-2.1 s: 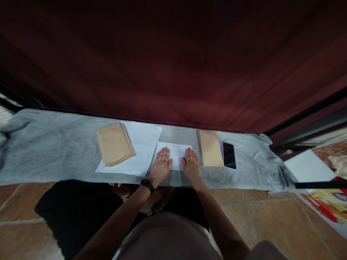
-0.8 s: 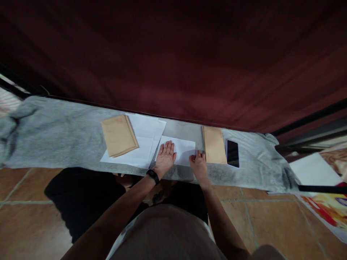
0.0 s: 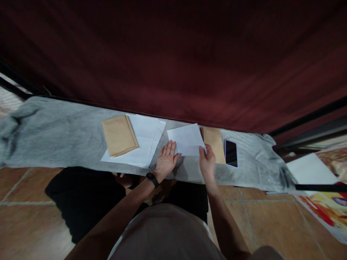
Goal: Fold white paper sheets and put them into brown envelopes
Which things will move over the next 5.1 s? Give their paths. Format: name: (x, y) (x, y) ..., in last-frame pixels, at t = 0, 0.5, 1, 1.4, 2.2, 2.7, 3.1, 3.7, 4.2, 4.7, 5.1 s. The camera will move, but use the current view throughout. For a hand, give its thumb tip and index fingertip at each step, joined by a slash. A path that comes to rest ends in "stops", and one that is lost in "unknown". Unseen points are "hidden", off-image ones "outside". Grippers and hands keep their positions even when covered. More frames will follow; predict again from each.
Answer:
folded white paper sheet: (187, 141) (175, 159) (174, 162) (175, 156) (176, 155) (178, 151) stops
left hand: (178, 155)/(175, 143) (164, 163)/(160, 147) (156, 173)/(168, 168) (163, 164)/(164, 164) (163, 158)/(164, 160) (166, 155)/(166, 153) (165, 153)/(166, 145) (174, 160)/(175, 149) (171, 158)/(170, 147) (183, 160)/(185, 152) (189, 154)/(192, 148)
right hand: (201, 149)/(199, 146) (183, 177)/(175, 172) (191, 181)/(179, 172) (189, 166)/(186, 167) (188, 161)/(186, 163) (190, 159)/(188, 158) (189, 158)/(191, 151) (176, 163)/(179, 153) (185, 163)/(188, 153) (181, 169)/(181, 159) (180, 168)/(181, 160)

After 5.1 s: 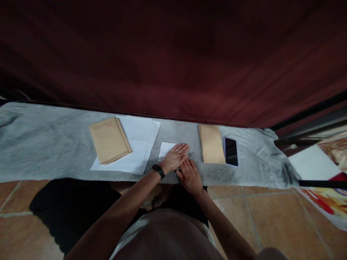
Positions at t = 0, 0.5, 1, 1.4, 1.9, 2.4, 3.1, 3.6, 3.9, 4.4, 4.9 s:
folded white paper sheet: (172, 152) (173, 152) (173, 152) (173, 152) (174, 152) (175, 153) (175, 153) (174, 153) (174, 153) (174, 153) (173, 142)
left hand: (187, 156)/(189, 149) (182, 163)/(183, 152) (178, 170)/(179, 157) (178, 169)/(180, 158) (173, 165)/(174, 154) (172, 160)/(174, 149) (173, 158)/(174, 147) (171, 158)/(170, 146) (171, 158)/(170, 146) (169, 158)/(166, 146) (159, 156)/(153, 142)
right hand: (178, 172)/(178, 162) (179, 171)/(179, 161) (180, 161)/(179, 151) (182, 153)/(183, 143) (178, 164)/(179, 153) (180, 162)/(181, 151) (182, 160)/(184, 149) (179, 157)/(181, 147) (175, 159)/(177, 149) (182, 151)/(183, 143) (186, 147)/(181, 146)

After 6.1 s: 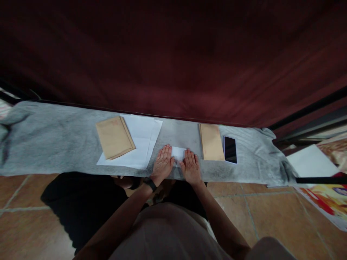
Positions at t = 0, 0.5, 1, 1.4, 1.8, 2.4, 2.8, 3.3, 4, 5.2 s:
folded white paper sheet: (176, 156) (177, 157) (176, 155) (176, 155) (176, 157) (175, 157) (178, 144) (179, 154) stops
left hand: (172, 159)/(171, 148) (175, 160)/(175, 149) (188, 159)/(191, 151) (185, 168)/(190, 160) (179, 178)/(183, 167) (173, 177)/(174, 164) (161, 161)/(159, 151) (173, 165)/(172, 161) (169, 148)/(172, 144) (171, 162)/(171, 150)
right hand: (180, 162)/(185, 151) (182, 172)/(184, 160) (184, 178)/(183, 166) (186, 179)/(184, 168) (188, 169)/(184, 163) (185, 152)/(183, 151) (192, 148)/(192, 149) (189, 160)/(189, 157) (177, 161)/(172, 154) (187, 157)/(189, 148)

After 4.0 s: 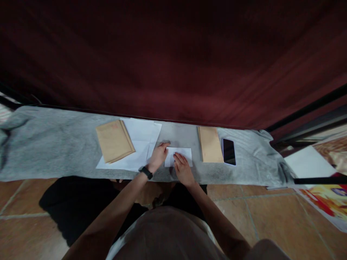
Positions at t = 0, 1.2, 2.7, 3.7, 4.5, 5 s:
left hand: (169, 151)/(172, 147) (171, 165)/(170, 153) (182, 169)/(182, 157) (167, 165)/(173, 159) (167, 157)/(167, 152) (171, 156)/(172, 148)
right hand: (176, 164)/(172, 156) (186, 160)/(189, 150) (186, 175)/(188, 163) (190, 168)/(186, 161) (190, 152)/(190, 147) (177, 163)/(179, 153)

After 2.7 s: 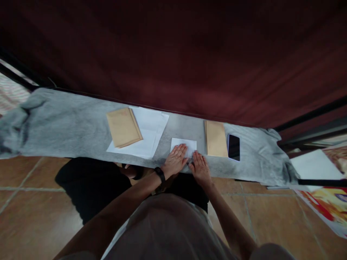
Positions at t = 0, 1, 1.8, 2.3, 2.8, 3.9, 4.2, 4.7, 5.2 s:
left hand: (187, 159)/(187, 148) (172, 154)/(178, 150) (173, 146)/(172, 142) (177, 146)/(178, 139) (179, 152)/(178, 141) (182, 166)/(182, 153) (179, 170)/(179, 155) (176, 162)/(175, 151) (185, 151)/(184, 141)
right hand: (190, 165)/(193, 154) (194, 159)/(190, 152) (196, 144)/(196, 139) (182, 153)/(184, 144) (184, 155)/(190, 145) (181, 159)/(183, 149) (185, 162)/(188, 151) (188, 164)/(192, 152) (188, 163)/(192, 152)

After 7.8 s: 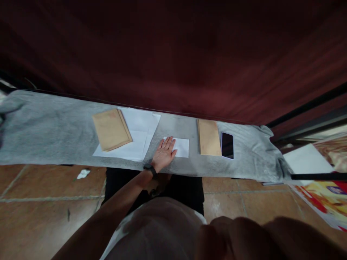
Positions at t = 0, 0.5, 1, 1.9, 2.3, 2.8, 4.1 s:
left hand: (176, 151)/(174, 141) (176, 151)/(174, 141) (175, 152)/(174, 142) (172, 150)/(173, 139) (168, 151)/(166, 140) (174, 165)/(173, 151) (169, 154)/(170, 145)

